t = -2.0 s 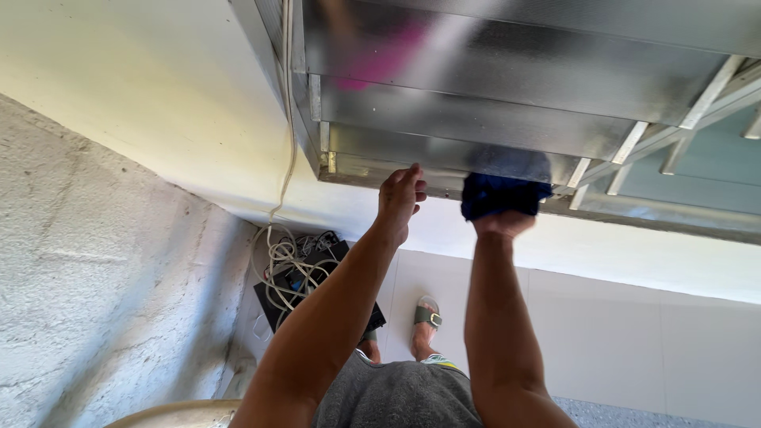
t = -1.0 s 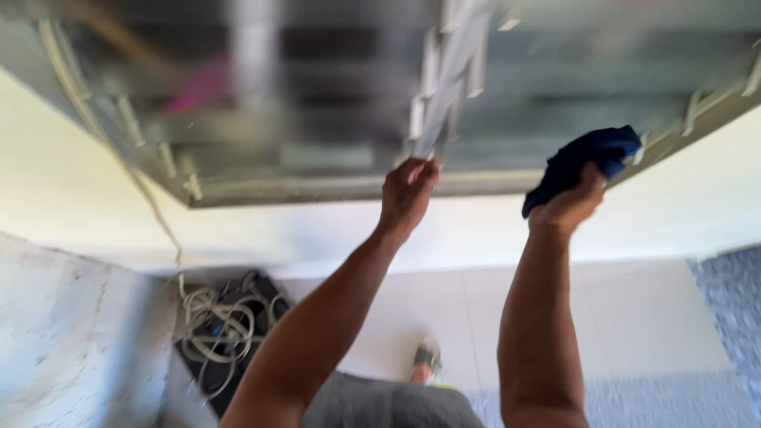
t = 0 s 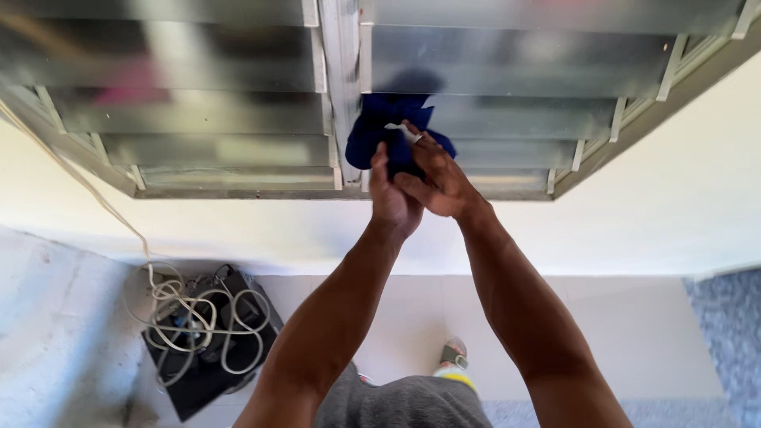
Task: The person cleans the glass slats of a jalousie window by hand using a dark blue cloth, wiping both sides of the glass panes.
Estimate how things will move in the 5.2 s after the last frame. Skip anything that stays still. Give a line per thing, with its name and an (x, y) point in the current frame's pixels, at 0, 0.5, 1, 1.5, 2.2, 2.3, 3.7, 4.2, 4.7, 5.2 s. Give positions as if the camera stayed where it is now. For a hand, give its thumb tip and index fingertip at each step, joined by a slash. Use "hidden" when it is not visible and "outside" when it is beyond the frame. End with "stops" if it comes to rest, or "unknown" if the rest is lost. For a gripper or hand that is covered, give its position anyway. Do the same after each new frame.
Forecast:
dark blue cloth: (392, 134) (367, 117) (375, 123) (389, 142) (322, 173) (328, 166) (451, 201) (333, 195) (373, 182) (439, 180)
left hand: (381, 148)/(416, 134) (434, 123)/(387, 107) (426, 128)/(397, 110) (431, 140)/(422, 132) (297, 194)/(303, 155) (307, 182)/(315, 144) (416, 195)/(430, 170) (309, 205)/(318, 182) (361, 179)/(367, 157) (422, 165)/(441, 157)
right hand: (407, 175)/(401, 145) (468, 159)/(468, 129) (500, 168)/(496, 138) (488, 146)/(470, 100) (397, 153)/(367, 147) (397, 150)/(368, 142) (417, 156)/(388, 155) (436, 228)/(409, 225) (483, 207)/(461, 204) (481, 198)/(462, 195)

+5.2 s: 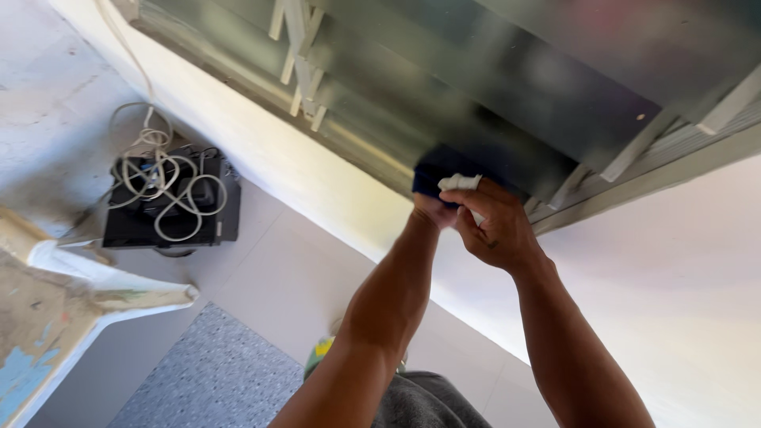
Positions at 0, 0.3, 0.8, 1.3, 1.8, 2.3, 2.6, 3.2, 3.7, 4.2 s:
dark blue cloth: (446, 177) (408, 151) (384, 130) (367, 156) (482, 203) (435, 105) (527, 178) (458, 198) (477, 274) (420, 202)
set of frosted glass slats: (541, 30) (541, 30) (541, 30) (541, 30) (541, 30) (541, 30) (541, 30) (538, 90) (519, 98) (519, 93)
left hand: (439, 154)/(461, 156) (393, 127)/(419, 120) (363, 108)/(386, 101) (349, 144)/(372, 141) (398, 161)/(406, 141) (362, 95)/(368, 84) (384, 167)/(392, 155) (417, 169)/(457, 151) (417, 164)/(455, 144) (415, 157)/(453, 140)
right hand: (462, 207)/(445, 193) (440, 195)/(423, 174) (401, 185)/(394, 162) (407, 172)/(413, 157) (514, 215)/(516, 184) (380, 127)/(408, 96) (485, 156)/(521, 157) (479, 213)/(479, 190) (485, 299)/(497, 284) (455, 214)/(447, 187)

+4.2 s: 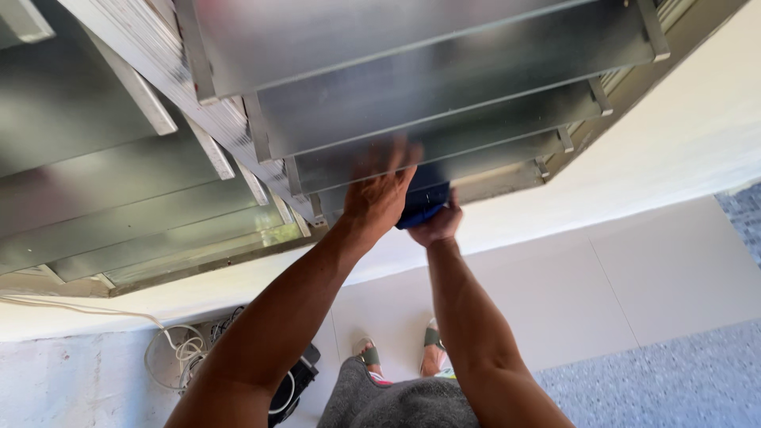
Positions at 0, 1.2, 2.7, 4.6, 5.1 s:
dark blue cloth: (423, 204) (440, 200) (591, 14) outside outside
set of frosted glass slats: (434, 71) (426, 76) (481, 2) stops
left hand: (397, 185)/(413, 146) (379, 167)/(341, 103) (413, 172)/(386, 85) (358, 86)/outside (327, 77)/(316, 5)
right hand: (456, 187)/(429, 175) (457, 191)/(443, 170) (514, 34)/outside (382, 67)/(374, 44) outside

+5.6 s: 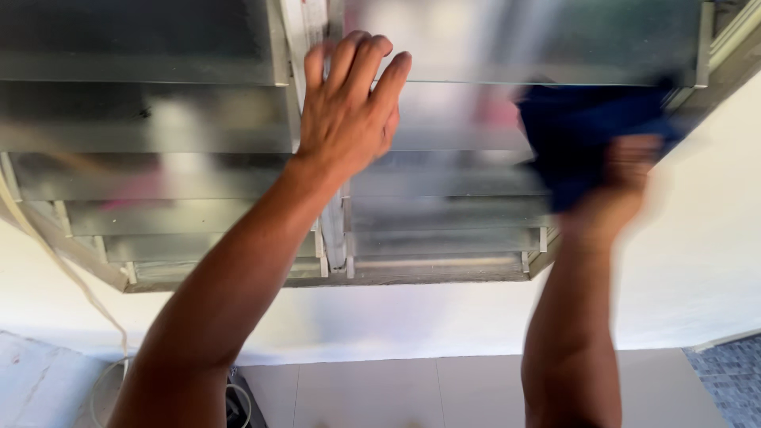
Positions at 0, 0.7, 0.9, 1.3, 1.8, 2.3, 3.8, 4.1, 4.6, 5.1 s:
dark blue cloth: (592, 137) (387, 22) (645, 41) (460, 27) (747, 79) outside outside outside outside hidden
left hand: (387, 95)/(397, 64) (358, 94)/(382, 45) (387, 89)/(423, 50) (406, 42)/outside (379, 22)/outside (549, 251)/(564, 248) (345, 38)/outside (358, 6)/outside (357, 18)/(350, 10) (356, 23)/outside
right hand: (630, 147)/(638, 127) (396, 84)/(378, 46) (616, 56)/(658, 14) (410, 91)/(408, 42) outside (468, 0)/outside (548, 2)/outside outside outside outside

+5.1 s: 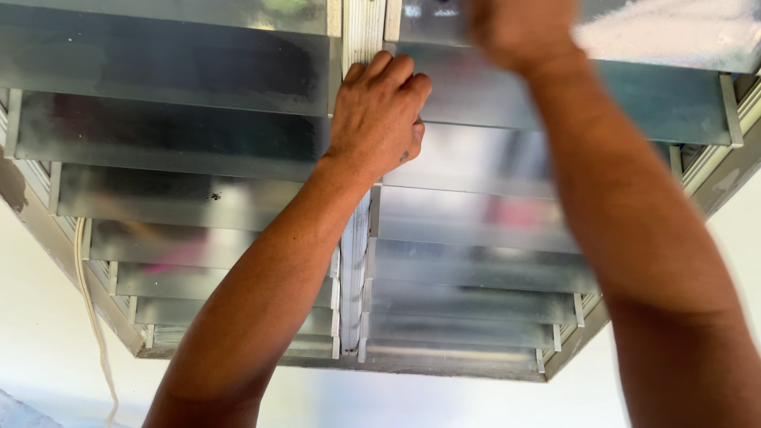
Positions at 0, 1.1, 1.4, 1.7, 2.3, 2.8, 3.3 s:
dark blue cloth: hidden (548, 103) (524, 171) (604, 154) (484, 169) (443, 117) (448, 110)
set of frosted glass slats: (499, 216) (499, 216) (499, 216) (499, 216) (499, 216) (563, 219) (502, 177)
set of frosted glass slats: (200, 220) (200, 220) (200, 220) (200, 220) (200, 220) (200, 220) (229, 193)
left hand: (410, 125)/(411, 105) (391, 111)/(392, 118) (398, 112)/(399, 109) (404, 116)/(412, 103) (450, 209)/(430, 186) (415, 166)/(374, 130) (377, 141)/(321, 89)
right hand: (473, 54)/(463, 35) (520, 120)/(537, 85) (529, 188)/(536, 162) (556, 150)/(582, 127) (467, 206)/(464, 168) (457, 134)/(458, 90) (453, 128)/(461, 86)

